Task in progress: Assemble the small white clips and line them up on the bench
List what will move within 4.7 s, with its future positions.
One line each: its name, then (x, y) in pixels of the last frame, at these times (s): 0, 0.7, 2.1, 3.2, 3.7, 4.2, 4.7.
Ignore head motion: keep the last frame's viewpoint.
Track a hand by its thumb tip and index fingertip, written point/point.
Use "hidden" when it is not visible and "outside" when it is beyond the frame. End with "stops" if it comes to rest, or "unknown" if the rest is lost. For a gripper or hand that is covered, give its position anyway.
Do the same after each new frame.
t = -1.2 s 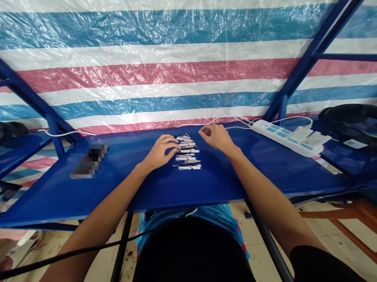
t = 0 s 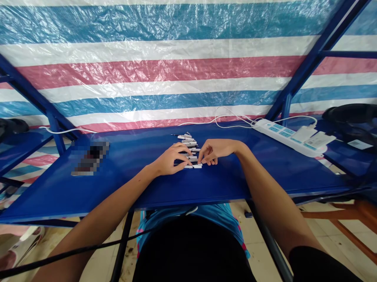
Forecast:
thin dark rod: (176, 135) (176, 135) (186, 133) (185, 134) (185, 133) (184, 134) hidden
left hand: (189, 162)/(192, 168) (173, 143)/(178, 143) (182, 132)/(189, 134) (181, 133)/(184, 136) (181, 132)/(184, 134) (180, 134)/(184, 133) (181, 136)/(184, 138)
right hand: (198, 167)/(198, 167) (197, 136)/(194, 137) (191, 136)/(186, 133) (194, 137)/(189, 135) (197, 136)/(194, 137) (198, 137)/(193, 136) (196, 134)/(190, 133)

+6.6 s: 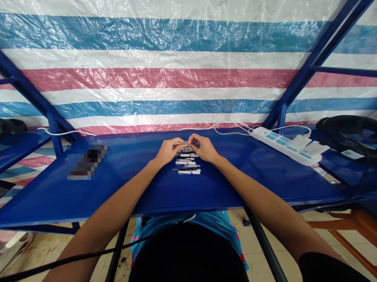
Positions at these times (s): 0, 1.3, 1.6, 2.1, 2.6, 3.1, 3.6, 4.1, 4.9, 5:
white tube-shaped clip body: (184, 143) (185, 143) (184, 143) (184, 142) (184, 142) (182, 142) (181, 141) (178, 142) (174, 143) (174, 143)
left hand: (185, 145)/(185, 146) (186, 145)/(185, 147) (186, 147)/(186, 147) (185, 142)/(185, 144) (184, 142)/(184, 142) (178, 138)/(182, 137) (175, 145)/(186, 142) (176, 145)/(183, 143) (170, 144)/(172, 145) (170, 143)/(171, 145)

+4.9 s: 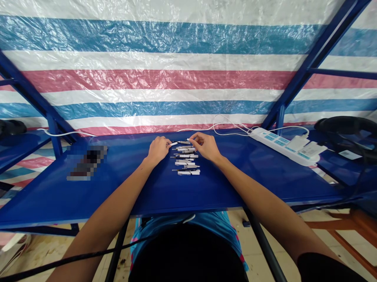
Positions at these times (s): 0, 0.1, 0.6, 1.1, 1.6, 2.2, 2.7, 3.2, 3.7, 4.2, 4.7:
white tube-shaped clip body: (173, 144) (173, 143) (173, 138) (176, 138) (173, 135) (174, 136) (174, 136) (175, 136) (178, 138) (180, 140) (186, 144)
left hand: (169, 145)/(171, 145) (170, 144)/(171, 146) (172, 141)/(173, 142) (178, 137)/(176, 137) (174, 134)/(172, 136) (175, 135)/(173, 136) (177, 135)/(173, 136) (177, 136)/(172, 137) (178, 139)/(170, 140) (182, 141)/(172, 141) (189, 149)/(187, 144)
right hand: (186, 140)/(189, 143) (187, 140)/(189, 143) (187, 139)/(189, 142) (187, 139)/(190, 141) (187, 140)/(189, 141) (186, 141)/(188, 142) (187, 142)/(184, 138) (187, 142)/(189, 140) (188, 137)/(194, 138) (189, 137)/(195, 138) (187, 139)/(193, 140)

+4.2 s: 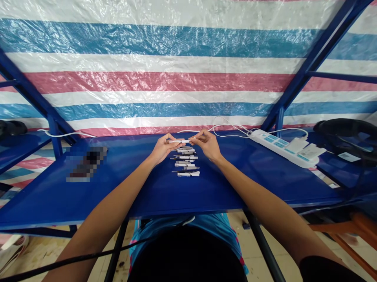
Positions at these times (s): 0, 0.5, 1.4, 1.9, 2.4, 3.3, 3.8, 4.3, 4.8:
white tube-shaped clip body: (180, 141) (186, 146) (180, 140) (175, 138) (172, 145) stops
left hand: (182, 142)/(172, 143) (189, 151)/(187, 146) (182, 143)/(181, 139) (176, 142)/(175, 139) (171, 146)/(176, 144) stops
right hand: (189, 138)/(195, 140) (187, 140)/(193, 141) (192, 140)/(188, 140) (189, 146)/(182, 144) (185, 148)/(178, 147) (188, 144)/(183, 139) (188, 145)/(184, 142) stops

